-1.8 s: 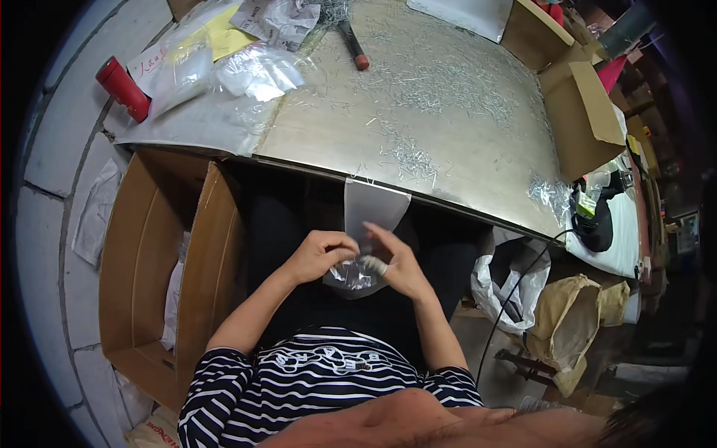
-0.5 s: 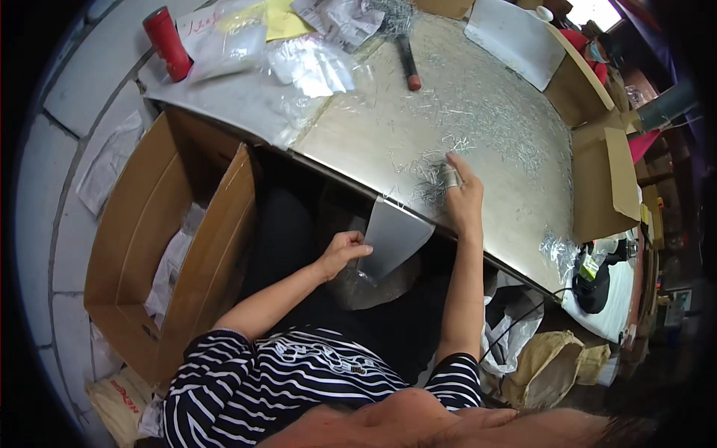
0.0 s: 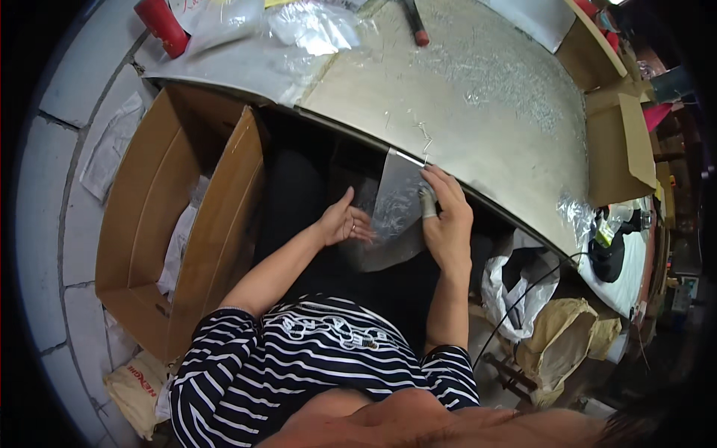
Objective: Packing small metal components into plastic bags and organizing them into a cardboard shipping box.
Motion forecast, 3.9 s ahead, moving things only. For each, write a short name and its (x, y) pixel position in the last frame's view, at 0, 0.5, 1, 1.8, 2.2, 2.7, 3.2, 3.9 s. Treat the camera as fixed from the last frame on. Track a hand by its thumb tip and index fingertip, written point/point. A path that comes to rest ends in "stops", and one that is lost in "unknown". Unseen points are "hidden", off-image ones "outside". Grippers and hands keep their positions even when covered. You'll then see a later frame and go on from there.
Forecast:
small clear plastic bag: (367, 236) (381, 246) (376, 262) (564, 221) (566, 215) (580, 219) (577, 208) hidden
left hand: (351, 189)/(373, 221) (378, 253)/(389, 236) (376, 247)/(383, 253) (376, 222)/(389, 229) (384, 235)/(393, 241) (382, 242)/(388, 248) (382, 242)/(388, 248) (362, 124)/(372, 103)
right hand: (427, 191)/(425, 171) (402, 244)/(396, 223) (401, 236)/(401, 222) (558, 223)/(559, 223) (565, 217)/(565, 220) (581, 223)/(583, 224) (580, 222)/(592, 207) (534, 125)/(546, 118)

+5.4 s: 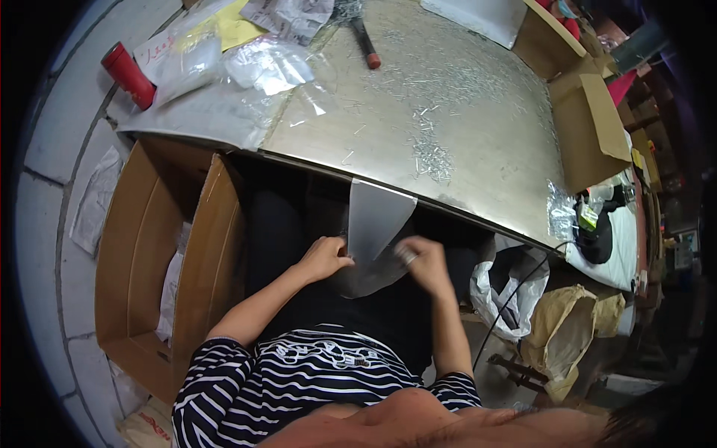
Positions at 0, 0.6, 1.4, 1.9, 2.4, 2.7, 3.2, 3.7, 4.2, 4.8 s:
small clear plastic bag: (371, 267) (352, 264) (363, 266) (355, 269) (421, 235) (557, 200) hidden hidden hidden hidden
small clear plastic bag: hidden hidden hidden hidden hidden hidden (313, 105) (303, 109) (328, 138) (369, 233)
left hand: (347, 264)/(341, 257) (325, 219)/(354, 244) (364, 266)/(372, 254) (358, 278)/(367, 263) (373, 252)/(382, 245) (362, 244)/(371, 243) (293, 159)/(301, 140) (311, 129)/(317, 112) (318, 171)/(313, 139) (366, 220)/(365, 223)
right hand: (403, 247)/(399, 243) (405, 202)/(400, 175) (425, 195)/(433, 173) (374, 272)/(361, 253) (440, 244)/(443, 240) (558, 210)/(563, 203) (537, 111)/(546, 109) (455, 130)/(473, 113) (408, 147)/(426, 121) (382, 222)/(388, 195)

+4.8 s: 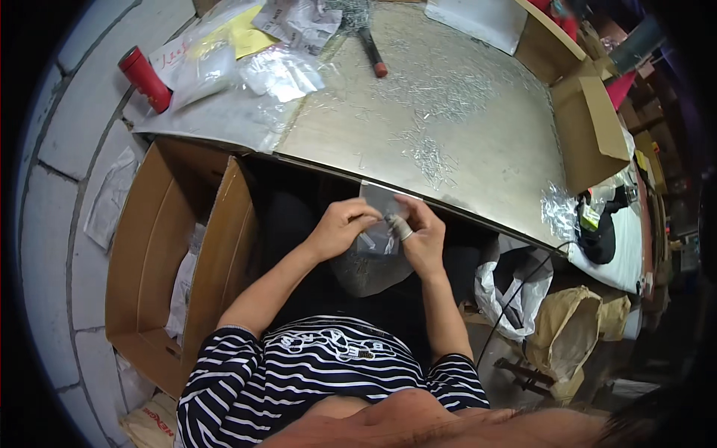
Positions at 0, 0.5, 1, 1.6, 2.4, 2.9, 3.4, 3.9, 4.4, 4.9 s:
small clear plastic bag: (378, 233) (365, 275) (366, 258) (370, 265) (366, 267) (369, 264) (363, 270) (369, 267) (412, 222) (551, 204)
left hand: (375, 219)/(374, 223) (355, 268)/(349, 262) (371, 238)/(373, 242) (347, 229)/(378, 250) (353, 278)/(362, 266) (367, 271)/(373, 254) (368, 268)/(369, 265) (367, 255)/(376, 249) (355, 252)/(364, 251) (360, 258)/(368, 258)
right hand: (390, 221)/(396, 197) (384, 271)/(382, 265) (399, 152)/(405, 129) (415, 238)/(413, 224) (370, 184)/(363, 157) (386, 258)/(380, 232) (377, 260)/(370, 247) (383, 268)/(383, 258) (437, 224)/(439, 223) (555, 224)/(558, 218)

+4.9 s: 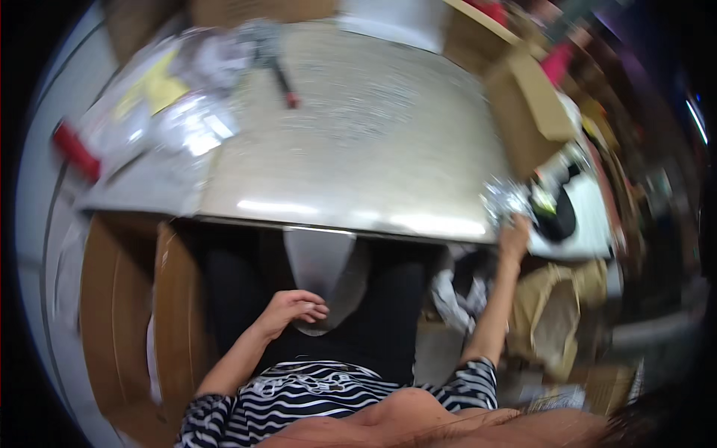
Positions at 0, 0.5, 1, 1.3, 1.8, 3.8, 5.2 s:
small clear plastic bag: hidden (229, 160) (270, 204) (296, 247) (322, 311) (320, 306) (327, 306)
left hand: (313, 302)/(322, 299) (252, 170)/(233, 145) (263, 212)/(265, 209) (282, 234)/(280, 239) (316, 301)/(311, 299) (328, 318)/(332, 299) (314, 292)/(322, 287)
right hand: (513, 224)/(516, 217) (380, 122)/(392, 108) (375, 164)/(375, 147) (324, 230)/(330, 206) (329, 297)/(323, 275) (341, 307)/(328, 292) (330, 294)/(330, 287)

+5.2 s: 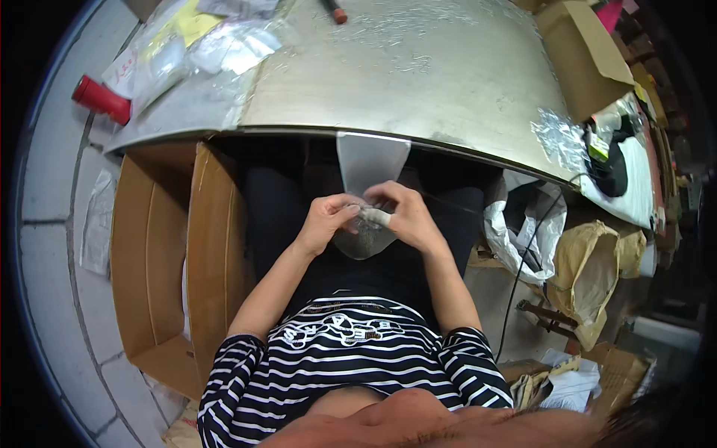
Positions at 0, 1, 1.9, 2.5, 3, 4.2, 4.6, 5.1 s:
small clear plastic bag: (366, 222) (559, 135) hidden hidden hidden hidden hidden hidden
small clear plastic bag: hidden hidden (281, 120) (353, 251) (356, 221) (357, 230) (361, 234) (371, 212)
left hand: (352, 207)/(360, 202) (338, 200)/(347, 198) (287, 120)/(287, 122) (358, 242)/(353, 238) (351, 204)/(346, 183) (364, 236)/(368, 218) (364, 221)/(378, 228) (365, 214)/(371, 204)
right hand: (369, 207)/(370, 200) (569, 139)/(571, 124) (404, 90)/(411, 71) (366, 249)/(366, 242) (438, 113)/(435, 98) (371, 226)/(355, 213) (372, 224)/(369, 202) (379, 182)/(378, 180)

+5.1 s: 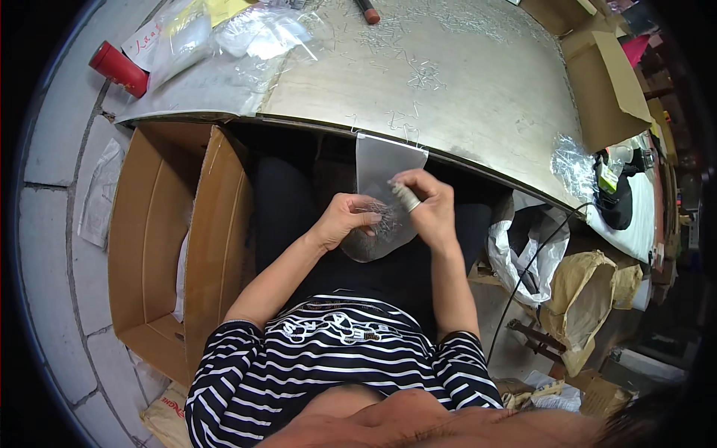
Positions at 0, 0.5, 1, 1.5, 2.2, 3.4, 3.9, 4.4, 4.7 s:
small clear plastic bag: (384, 217) (379, 202) (563, 162) hidden hidden hidden hidden hidden hidden
small clear plastic bag: hidden hidden hidden (291, 56) (317, 109) (358, 206) (366, 222) (368, 220) (375, 228)
left hand: (378, 218)/(385, 209) (372, 197)/(377, 187) (369, 207)/(378, 207) (332, 161)/(339, 158) (315, 119)/(312, 117) (354, 195)/(354, 176) (367, 187)/(376, 190) (342, 181)/(375, 210) (365, 211)/(384, 213)
right hand: (397, 189)/(396, 187) (391, 187)/(395, 183) (559, 171)/(562, 172) (544, 135)/(549, 117) (421, 85)/(425, 63) (441, 112)/(440, 96) (440, 99)/(444, 79) (418, 178)/(406, 158) (407, 213)/(395, 195)

